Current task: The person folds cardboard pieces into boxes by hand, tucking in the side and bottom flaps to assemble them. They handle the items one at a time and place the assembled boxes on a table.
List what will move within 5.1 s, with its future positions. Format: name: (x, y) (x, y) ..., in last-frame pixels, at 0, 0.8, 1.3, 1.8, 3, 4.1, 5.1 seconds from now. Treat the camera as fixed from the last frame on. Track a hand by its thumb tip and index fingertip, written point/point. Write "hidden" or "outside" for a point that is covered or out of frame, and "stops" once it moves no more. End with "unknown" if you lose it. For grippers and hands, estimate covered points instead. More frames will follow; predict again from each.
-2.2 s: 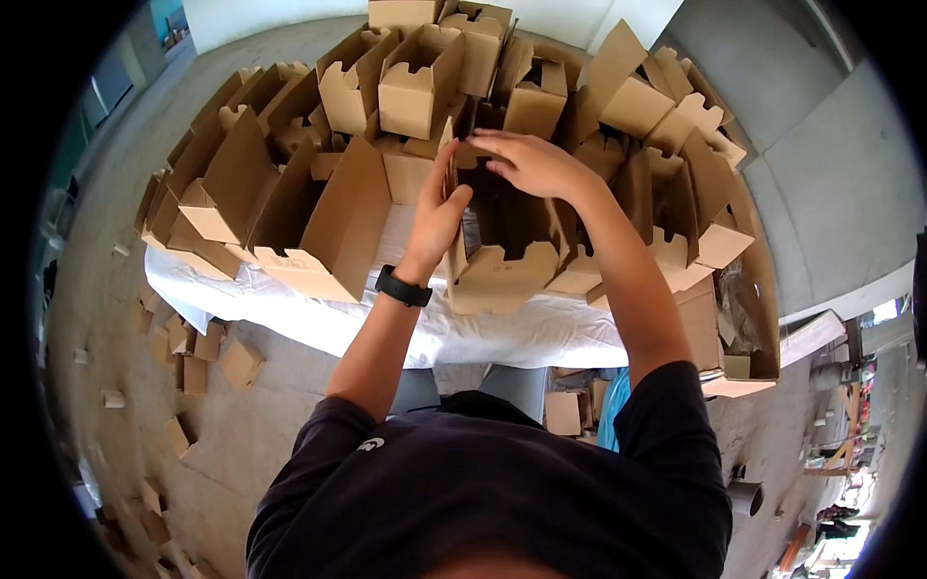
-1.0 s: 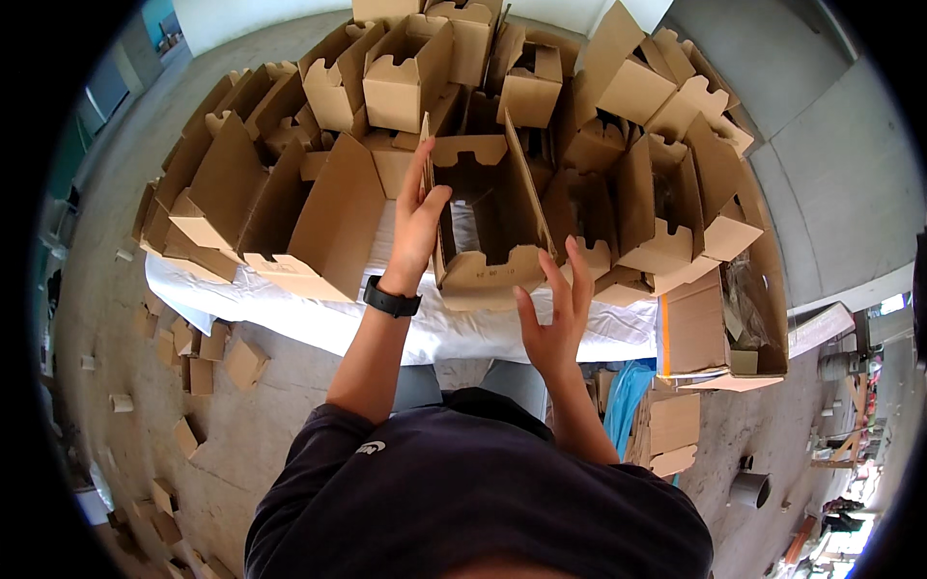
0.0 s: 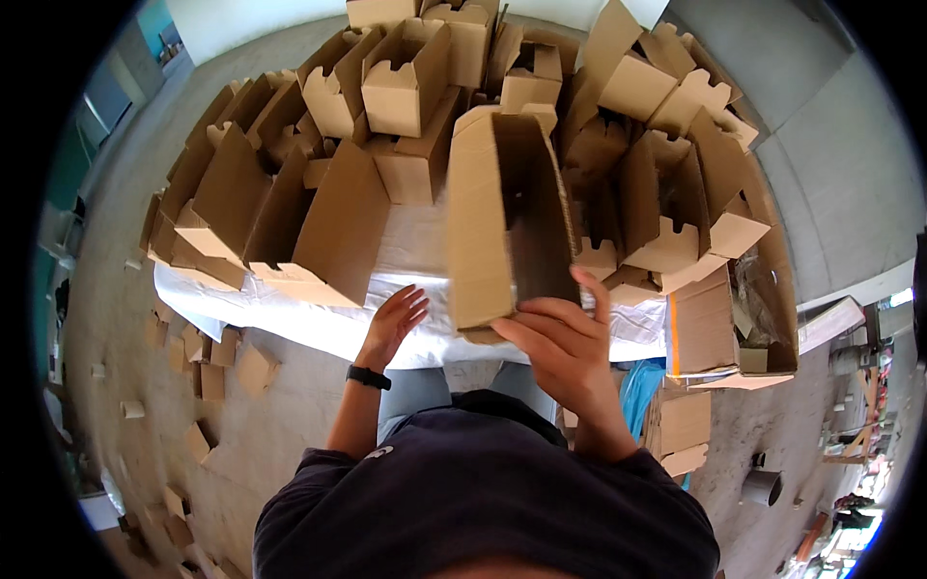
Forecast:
brown cardboard box with notched flaps: (510, 224) (513, 233) (477, 223) (476, 216) (490, 225) (470, 231) (480, 235)
left hand: (405, 299)/(414, 285) (459, 253)/(459, 197) (396, 247)/(416, 202) (424, 244)/(440, 203) (433, 247)/(451, 208) (414, 246)/(431, 209) (468, 294)/(451, 209)
right hand: (525, 333)/(507, 324) (524, 303)/(529, 272) (516, 298)/(520, 284) (477, 221)/(475, 196) (526, 188)/(527, 174) (527, 223)/(528, 205) (485, 243)/(515, 203)

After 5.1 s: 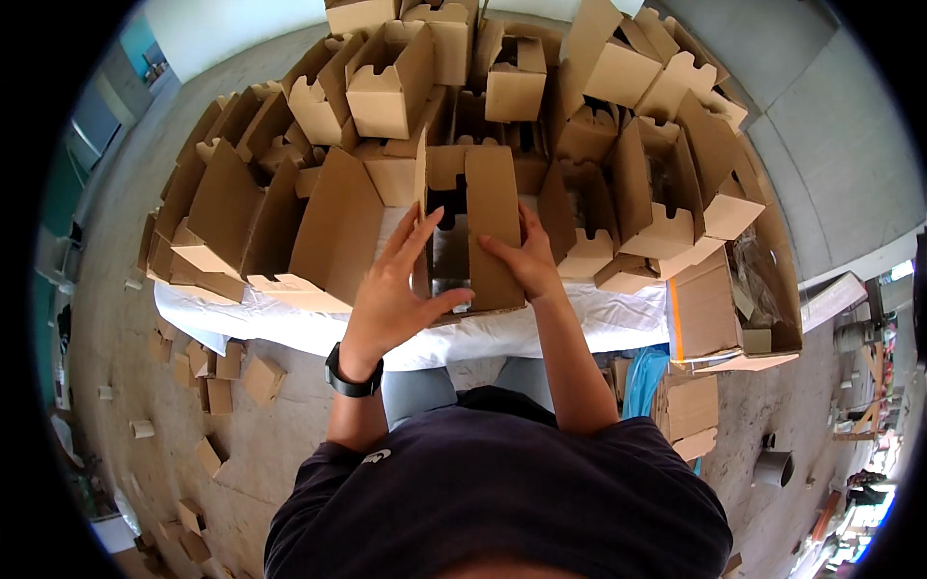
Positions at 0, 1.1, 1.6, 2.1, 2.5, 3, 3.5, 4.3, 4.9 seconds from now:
brown cardboard box with notched flaps: (472, 232) (461, 219) (458, 220) (457, 225) (458, 224) (458, 222) (447, 221) (439, 216) (439, 216)
left hand: (464, 292)/(441, 208) (421, 258)/(414, 201) (414, 255)/(410, 201) (410, 250)/(406, 203) (412, 241)/(407, 204) (413, 242)/(408, 204) (402, 241)/(397, 202) (386, 249)/(383, 232) (411, 249)/(396, 230)
right hand: (478, 239)/(506, 197) (528, 270)/(502, 246) (507, 291)/(499, 251) (498, 276)/(500, 251) (495, 267)/(501, 246) (497, 263)/(505, 243) (463, 297)/(457, 280) (439, 307)/(448, 276) (442, 307)/(451, 278)

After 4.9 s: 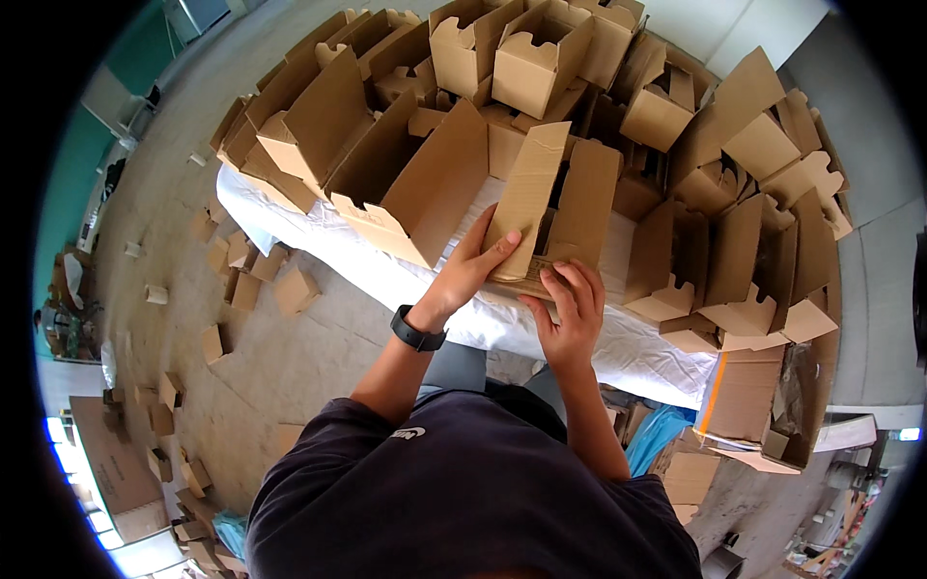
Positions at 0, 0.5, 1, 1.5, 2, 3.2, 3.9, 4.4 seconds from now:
brown cardboard box with notched flaps: (553, 210) (550, 213) (550, 214) (552, 216) (544, 217) (533, 214) (547, 217) (560, 221)
left hand: (517, 232)/(502, 205) (518, 234)/(508, 208) (519, 238)/(507, 210) (521, 243)/(505, 210) (512, 243)/(501, 210) (504, 238)/(490, 204) (507, 231)/(484, 197) (512, 239)/(493, 204)

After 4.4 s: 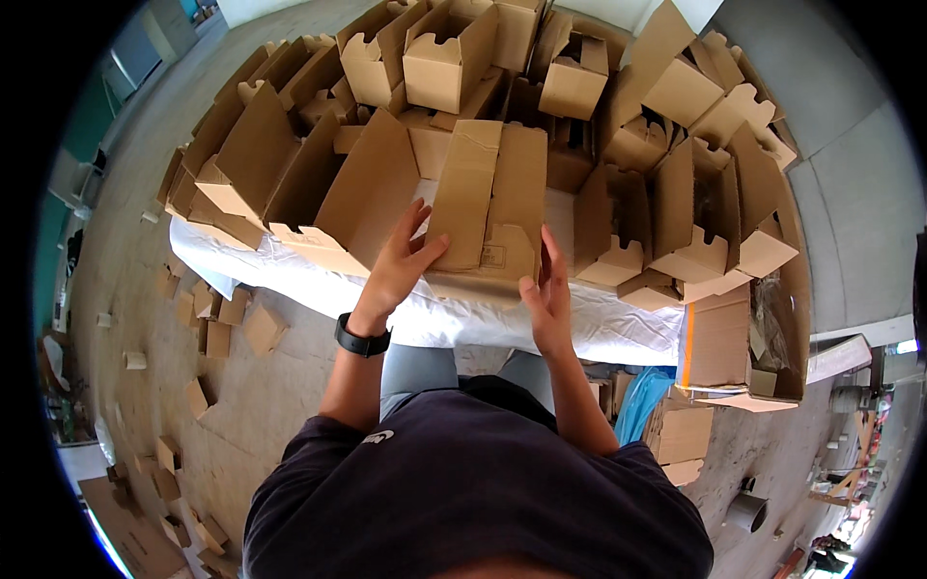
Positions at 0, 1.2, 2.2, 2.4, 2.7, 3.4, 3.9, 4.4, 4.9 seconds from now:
brown cardboard box with notched flaps: (488, 206) (485, 202) (482, 206) (482, 206) (481, 205) (498, 209) (504, 145) (541, 194) (483, 240)
left hand: (444, 233)/(423, 203) (450, 237)/(435, 214) (468, 233)/(425, 209) (465, 231)/(426, 208) (463, 232)/(421, 204) (461, 235)/(427, 203) (449, 253)/(434, 203) (444, 247)/(434, 195) (440, 279)/(444, 242)

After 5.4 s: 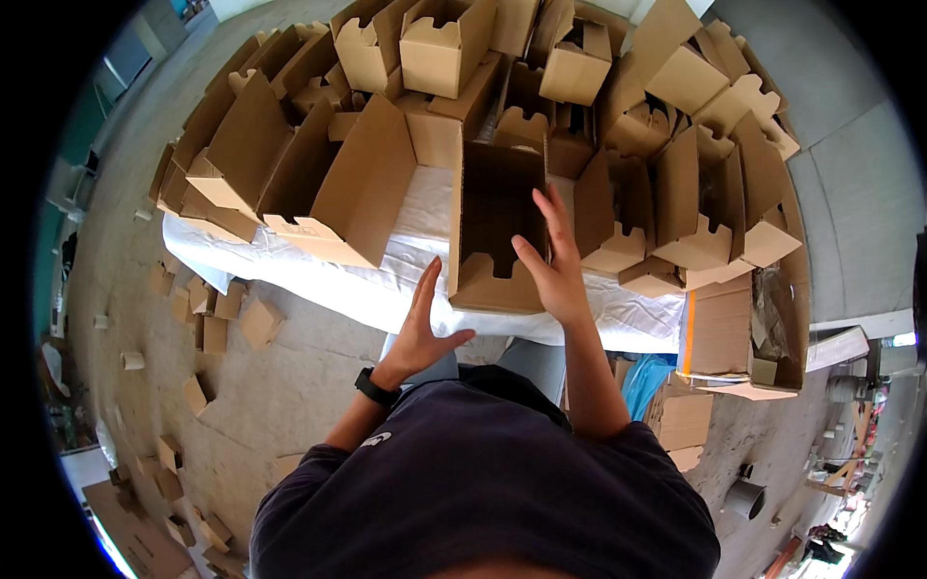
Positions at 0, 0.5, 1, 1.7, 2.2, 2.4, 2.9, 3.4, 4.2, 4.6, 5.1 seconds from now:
brown cardboard box with notched flaps: (500, 221) (495, 220) (499, 241) (488, 259) (489, 273) (486, 278) (481, 254) (509, 217) (460, 201) stops
left hand: (468, 333)/(438, 261) (457, 263)/(446, 245) (418, 282)/(422, 248) (431, 224)/(435, 211) (401, 247)/(412, 210) (397, 251)/(407, 228) (403, 264)/(413, 249) (446, 287)/(423, 222) (492, 319)/(504, 310) (460, 299)/(453, 273) (463, 294)/(444, 229)
right hand: (520, 242)/(540, 190) (511, 243)/(517, 187) (506, 323)/(561, 259) (542, 323)/(561, 290) (599, 312)/(596, 273) (605, 315)/(581, 273) (578, 325)/(577, 260) (601, 246)/(588, 228) (529, 250)/(549, 216) (483, 279)/(496, 234) (507, 272)/(521, 235)

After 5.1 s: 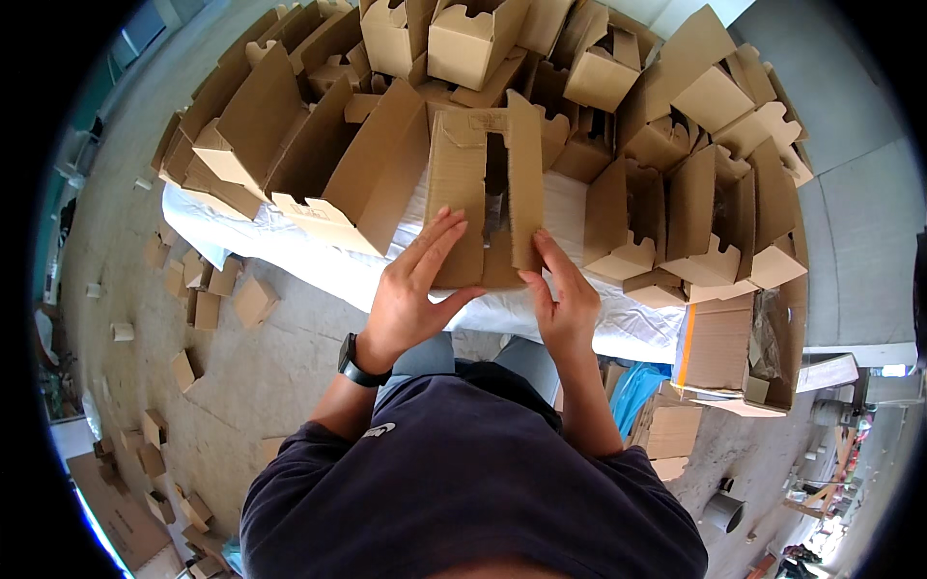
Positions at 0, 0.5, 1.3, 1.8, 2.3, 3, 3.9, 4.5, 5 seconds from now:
left hand: (476, 290)/(464, 223) (477, 287)/(464, 223) (486, 286)/(479, 226) (468, 300)/(462, 237) (460, 300)/(467, 260) (445, 270)/(451, 234) (462, 309)/(446, 228) (474, 307)/(459, 227) (458, 282)/(415, 210)
right hand: (522, 271)/(540, 236) (549, 273)/(559, 245) (527, 286)/(539, 262) (512, 284)/(523, 276) (512, 288)/(504, 271) (503, 301)/(500, 269) (495, 304)/(500, 274) (498, 311)/(500, 268) (534, 288)/(556, 242)

